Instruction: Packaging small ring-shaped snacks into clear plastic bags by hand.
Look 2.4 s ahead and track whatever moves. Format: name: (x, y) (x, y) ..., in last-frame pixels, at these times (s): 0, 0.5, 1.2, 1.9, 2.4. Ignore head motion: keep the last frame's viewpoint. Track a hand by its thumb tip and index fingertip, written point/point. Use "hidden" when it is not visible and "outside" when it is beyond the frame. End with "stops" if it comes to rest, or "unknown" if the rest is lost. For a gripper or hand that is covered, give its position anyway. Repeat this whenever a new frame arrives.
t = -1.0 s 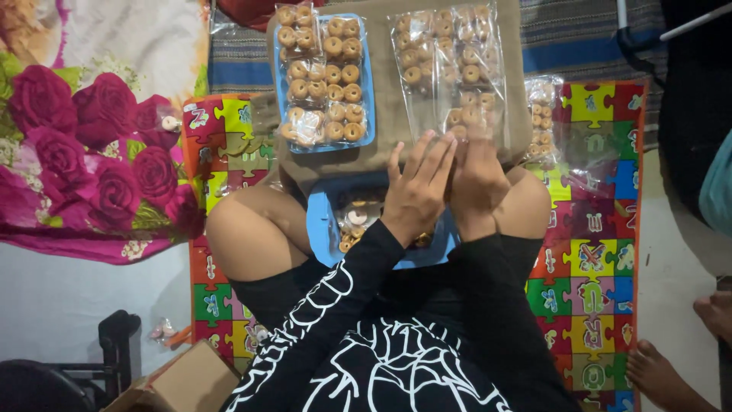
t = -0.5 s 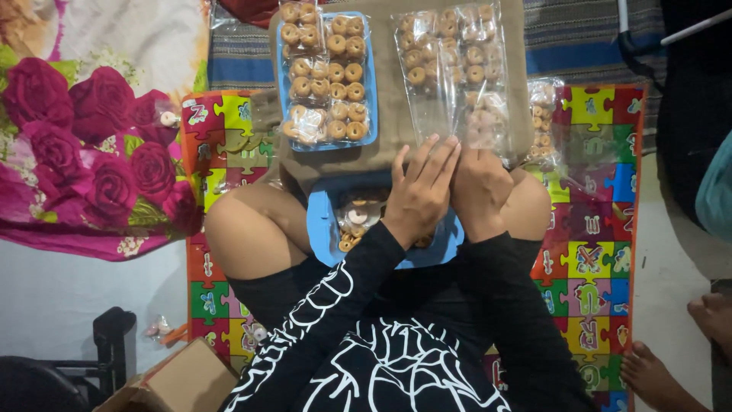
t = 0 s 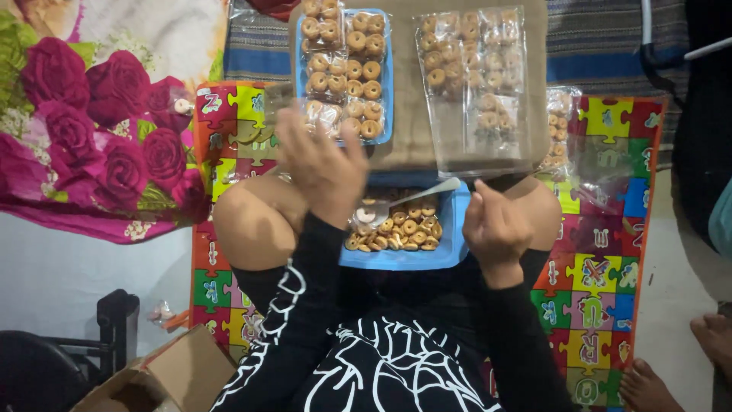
small clear packet of ring snacks: (323, 118) (327, 118) (368, 154) (469, 162) (456, 125)
left hand: (349, 125)/(325, 103) (336, 126)/(310, 112) (373, 153)/(356, 137) (454, 178)/(467, 152) (442, 177)/(462, 151)
right hand: (476, 194)/(476, 179) (470, 221)/(462, 212) (429, 205)/(434, 180) (480, 171)/(485, 164) (460, 152)/(457, 144)

